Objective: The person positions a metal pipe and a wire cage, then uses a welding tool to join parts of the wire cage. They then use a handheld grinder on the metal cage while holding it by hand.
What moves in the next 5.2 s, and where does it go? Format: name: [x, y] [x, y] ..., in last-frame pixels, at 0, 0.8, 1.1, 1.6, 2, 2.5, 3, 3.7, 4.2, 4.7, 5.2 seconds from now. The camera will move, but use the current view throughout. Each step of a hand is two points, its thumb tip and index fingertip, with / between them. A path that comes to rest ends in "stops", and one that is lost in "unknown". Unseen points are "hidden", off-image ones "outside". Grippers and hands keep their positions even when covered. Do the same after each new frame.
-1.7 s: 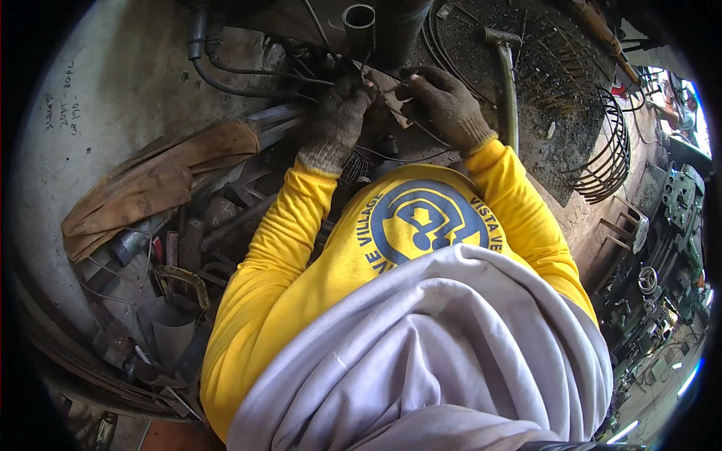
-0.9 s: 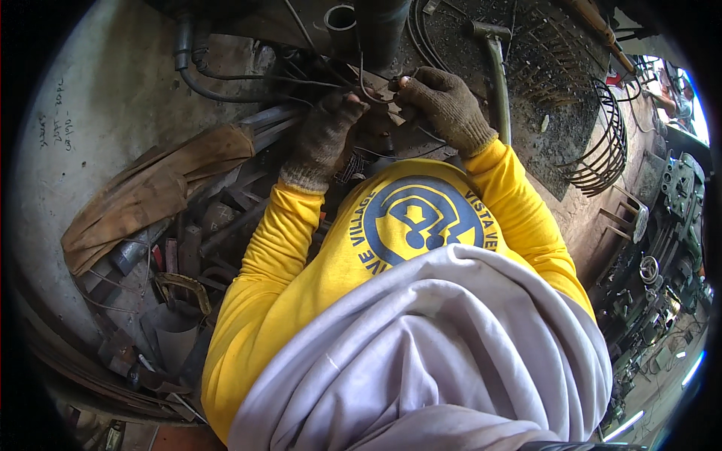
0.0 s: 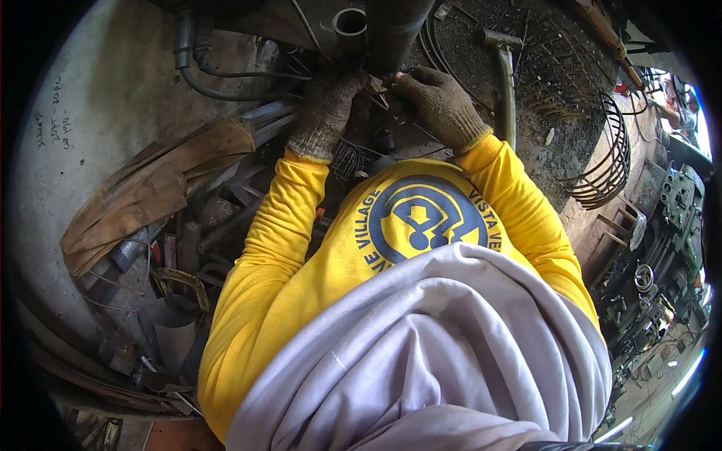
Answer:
left hand: [361, 75]/[368, 74] [366, 75]/[372, 64] [364, 72]/[365, 60] [366, 66]/[366, 55] [365, 73]/[374, 59] [362, 70]/[372, 59] [375, 74]/[351, 26] [390, 84]/[349, 23] [392, 81]/[364, 32] [391, 75]/[365, 29] [393, 82]/[355, 31]
right hand: [398, 80]/[395, 86] [403, 69]/[399, 75] [404, 68]/[401, 72] [406, 68]/[400, 72] [407, 68]/[401, 70] [405, 67]/[400, 71] [406, 68]/[401, 67] [436, 12]/[406, 1] [373, 54]/outside [430, 18]/outside [404, 10]/outside

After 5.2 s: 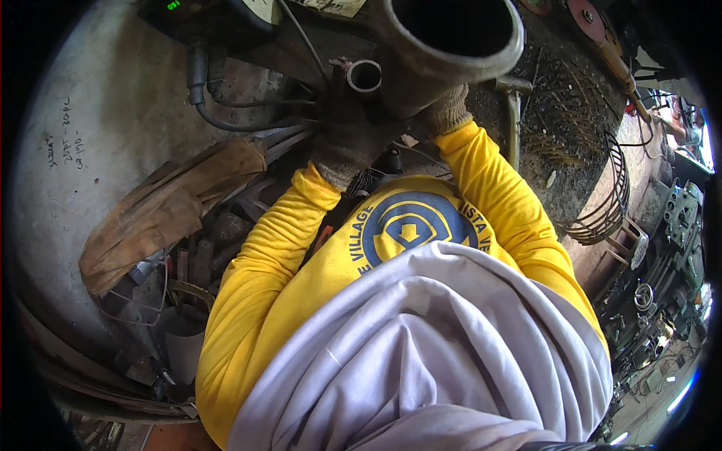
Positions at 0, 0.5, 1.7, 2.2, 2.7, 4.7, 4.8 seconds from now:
curved metal wire piece: hidden hidden [448, 173] [565, 262] [607, 270] [618, 239] [624, 235]
left hand: [403, 123]/[368, 71] [400, 114]/[385, 78] [430, 190]/[432, 176] [572, 257]/[570, 240] [584, 290]/[583, 279] [597, 261]/[596, 259] [607, 261]/[605, 259]
right hand: [417, 55]/[403, 29] [437, 56]/[437, 49] [501, 175]/[475, 167] [562, 286]/[547, 276] [594, 287]/[584, 279] [616, 260]/[606, 253] [620, 253]/[611, 248]

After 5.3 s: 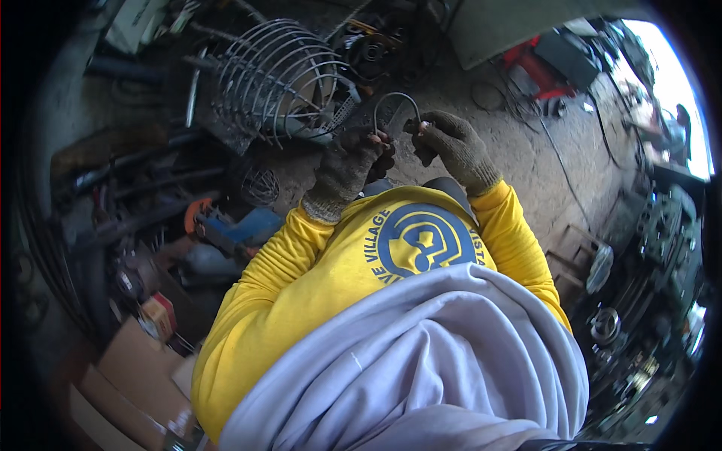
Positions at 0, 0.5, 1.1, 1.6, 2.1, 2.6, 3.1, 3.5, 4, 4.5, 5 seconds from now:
curved metal wire piece: [395, 94] [317, 110] [296, 109] [297, 108] [297, 108] [298, 104] [296, 99] [296, 93] [299, 97] stops
left hand: [378, 143]/[384, 140] [325, 135]/[327, 133] [313, 124]/[306, 117] [318, 127]/[305, 115] [322, 122]/[305, 114] [310, 122]/[309, 116] [315, 125]/[309, 118] [309, 122]/[312, 117] [315, 121]/[317, 118] [305, 129]/[306, 124] [309, 129]/[307, 124]
right hand: [420, 126]/[410, 129] [441, 132]/[437, 138] [491, 165]/[493, 168] [483, 171]/[485, 174] [486, 173]/[490, 177] [485, 174]/[487, 176] [484, 172]/[486, 174] [482, 170]/[485, 175] [475, 158]/[477, 165] outside outside

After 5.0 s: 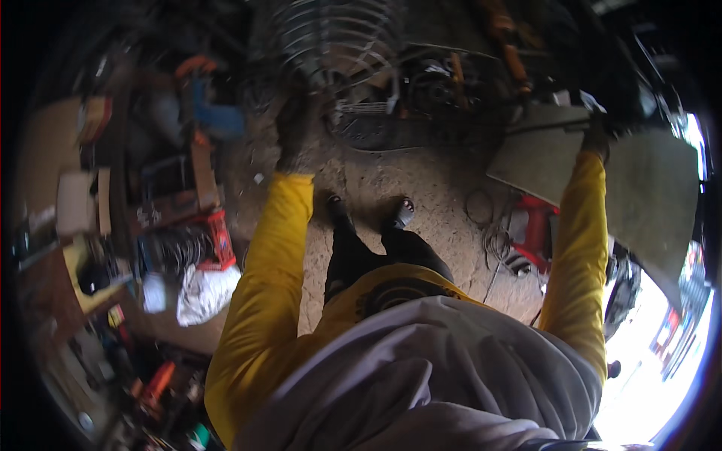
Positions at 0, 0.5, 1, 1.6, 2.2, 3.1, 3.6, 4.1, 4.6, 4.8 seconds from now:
welding electrode holder with cable: [611, 124] [666, 149] [564, 129] [470, 122] [455, 123] [444, 114] [443, 113] [446, 113] [444, 111] [442, 109]
left hand: [315, 97]/[320, 91] [325, 96]/[325, 93] [324, 94]/[326, 87] [319, 96]/[331, 86] [299, 97]/[315, 82] [326, 95]/[318, 84] stops
right hand: [590, 105]/[597, 114] [647, 131]/[645, 130] [548, 162]/[543, 129] [451, 171]/[459, 136] [438, 164]/[450, 129] [429, 160]/[439, 129] [427, 160]/[443, 125] [429, 160]/[443, 126] [429, 161]/[441, 126] [429, 160]/[437, 132]

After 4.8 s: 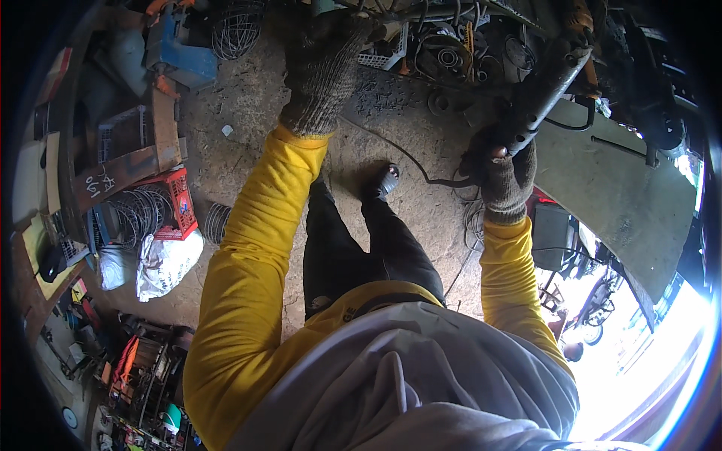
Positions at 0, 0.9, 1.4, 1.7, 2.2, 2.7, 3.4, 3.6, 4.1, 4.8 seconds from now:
left hand: [363, 24]/[350, 11] [370, 25]/[361, 15] [362, 38]/[359, 19] [370, 34]/[356, 17] [367, 32]/[354, 20] [368, 23]/[358, 14] stops

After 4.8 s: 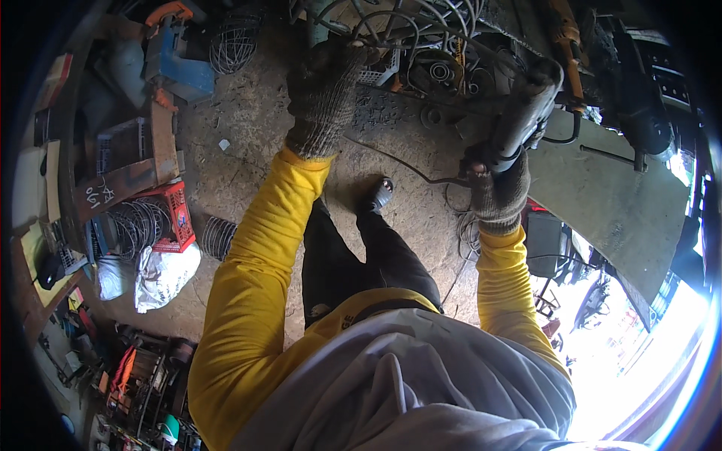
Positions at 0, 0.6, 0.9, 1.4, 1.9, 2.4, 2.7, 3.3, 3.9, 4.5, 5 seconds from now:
curved metal wire piece: [387, 12] hidden hidden hidden hidden hidden hidden hidden [267, 183] [262, 199] [256, 201]
welding electrode holder with cable: [522, 115] [533, 78] [580, 88] [568, 204] [568, 226] [563, 220] [561, 223] [555, 187] [554, 37] [526, 12] [528, 4]
left hand: [355, 54]/[353, 41] [333, 44]/[341, 34] [329, 20]/[337, 16] [334, 5]/[340, 1] outside outside [306, 0]/outside [318, 54]/[326, 51] [253, 208]/[255, 201] [252, 227]/[254, 218] [241, 229]/[244, 220]
right hand: [473, 161]/[490, 138] [517, 91]/[518, 89] [535, 130]/[562, 107] [518, 236]/[542, 215] [513, 263]/[532, 238] [510, 257]/[530, 232] [509, 261]/[526, 237] [509, 228]/[525, 206] [534, 76]/[545, 68] [515, 44]/[535, 31] [518, 26]/[532, 24]

